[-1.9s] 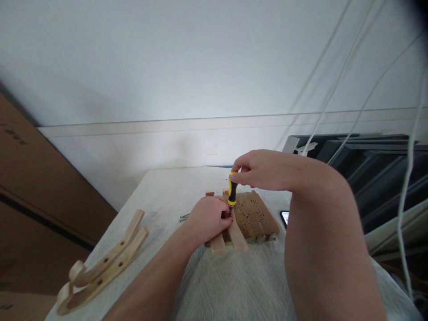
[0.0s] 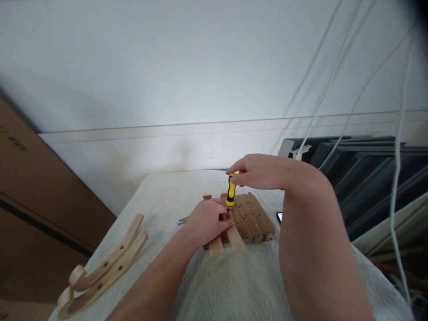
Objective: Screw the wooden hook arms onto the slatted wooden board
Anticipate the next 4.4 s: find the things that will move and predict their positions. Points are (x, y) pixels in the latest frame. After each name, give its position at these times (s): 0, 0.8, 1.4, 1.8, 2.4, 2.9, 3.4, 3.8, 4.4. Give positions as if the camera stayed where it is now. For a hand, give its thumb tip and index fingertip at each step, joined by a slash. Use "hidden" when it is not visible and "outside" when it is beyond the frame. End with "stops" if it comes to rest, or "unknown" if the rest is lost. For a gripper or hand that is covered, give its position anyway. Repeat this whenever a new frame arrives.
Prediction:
yellow and black screwdriver: (231, 191) (220, 196) (229, 195) (230, 195) (237, 190) (242, 187) stops
curved wooden hook arm: (231, 229) (232, 230) (229, 227) (231, 227) (234, 225) (238, 226) (239, 225) (232, 224) (229, 224)
left hand: (233, 223)/(229, 222) (233, 222)/(226, 225) (221, 219)/(225, 229) (223, 223)/(222, 231) (228, 220)/(230, 223) (230, 223)/(236, 220) (230, 215)/(236, 216) (225, 215)/(234, 219) (223, 216)/(232, 221)
right hand: (234, 180)/(230, 182) (215, 194)/(206, 188) (231, 191)/(226, 176) (230, 193)/(230, 175) (234, 190)/(237, 171) (237, 186)/(243, 171) (239, 184)/(246, 171) stops

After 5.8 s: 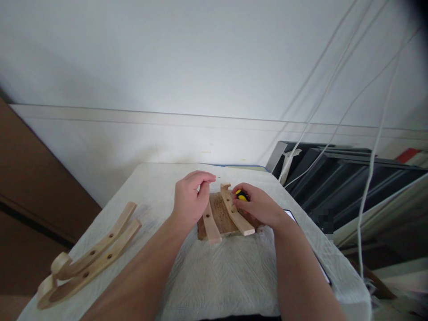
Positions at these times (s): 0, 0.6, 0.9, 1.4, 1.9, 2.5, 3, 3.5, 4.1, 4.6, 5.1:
yellow and black screwdriver: (241, 196) (240, 200) (239, 201) (237, 205) (236, 206) (232, 206) (232, 205) (231, 204) (230, 204) (231, 205) (239, 205)
curved wooden hook arm: (235, 214) (235, 215) (235, 216) (229, 220) (228, 220) stops
left hand: (204, 181)/(216, 182) (218, 207)/(235, 209) (218, 210)/(234, 213) (216, 207)/(228, 215) (215, 207)/(224, 214) (215, 206)/(224, 215) (217, 206)/(224, 214) (217, 206)/(222, 213) (217, 205)/(223, 213) (215, 208)/(225, 216) (214, 208)/(226, 216)
right hand: (236, 201)/(232, 196) (234, 206)/(230, 202) (235, 208)/(231, 204) (234, 214)/(227, 210) (232, 213)/(225, 211) (230, 213)/(223, 213) (227, 212)/(224, 214) (227, 212)/(227, 215) (224, 212)/(228, 214) (225, 213)/(226, 212) (226, 206)/(227, 207)

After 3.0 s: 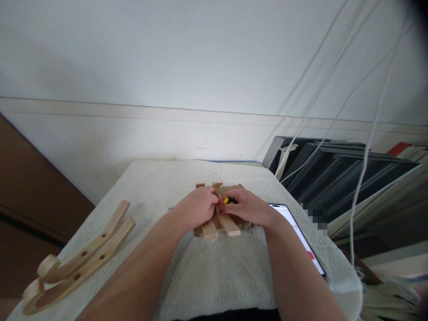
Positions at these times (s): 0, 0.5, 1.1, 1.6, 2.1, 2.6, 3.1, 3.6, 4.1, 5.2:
yellow and black screwdriver: (229, 201) (228, 200) (227, 200) (228, 201) (235, 201) (232, 188) (226, 189) (224, 191) (227, 193) (230, 191)
left hand: (214, 203)/(221, 210) (213, 203)/(219, 210) (213, 202)/(220, 210) (212, 205)/(222, 212) (210, 205)/(222, 212) (212, 205)/(223, 215) (212, 206)/(218, 218) stops
right hand: (224, 208)/(221, 210) (224, 209)/(224, 211) (221, 208)/(225, 211) (221, 209)/(222, 209) (223, 202)/(223, 203) (231, 183)/(228, 172) (225, 189)/(225, 176) (229, 190)/(218, 171) (230, 190)/(223, 175) (222, 190)/(228, 173)

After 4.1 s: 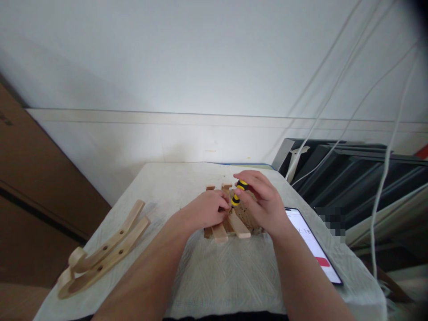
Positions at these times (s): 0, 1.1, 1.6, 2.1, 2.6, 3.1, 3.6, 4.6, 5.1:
right hand: (241, 192)/(234, 178) (232, 192)/(238, 176) (235, 191)/(240, 181) (239, 190)/(232, 182) (236, 190)/(232, 191) (233, 191)/(232, 187) (237, 188)/(232, 182) stops

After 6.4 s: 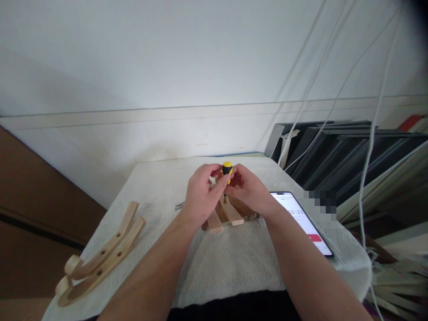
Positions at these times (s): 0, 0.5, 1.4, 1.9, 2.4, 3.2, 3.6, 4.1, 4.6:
left hand: (227, 176)/(225, 170) (229, 176)/(228, 169) (225, 173)/(228, 161) (226, 174)/(222, 157) (232, 174)/(233, 165) (230, 174)/(230, 168) (233, 177)/(231, 173) (227, 173)/(226, 163) (229, 174)/(232, 168)

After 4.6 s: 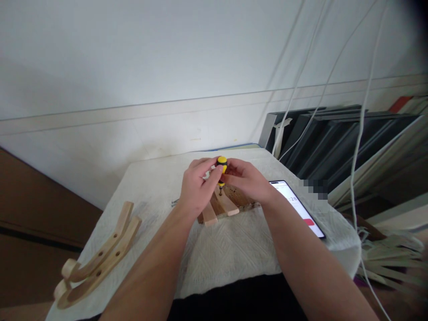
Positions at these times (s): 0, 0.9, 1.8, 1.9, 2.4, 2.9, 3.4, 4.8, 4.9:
yellow and black screwdriver: (221, 172) (221, 173) (219, 173) (220, 174) (214, 175) (219, 172) (219, 175) (229, 175) (230, 175)
left hand: (220, 167)/(223, 161) (223, 169)/(215, 153) (220, 168)/(220, 157) (221, 169)/(219, 155) (219, 167)/(215, 158) (221, 169)/(219, 160) (221, 168)/(208, 145) (230, 173)/(226, 166) (226, 171)/(223, 168)

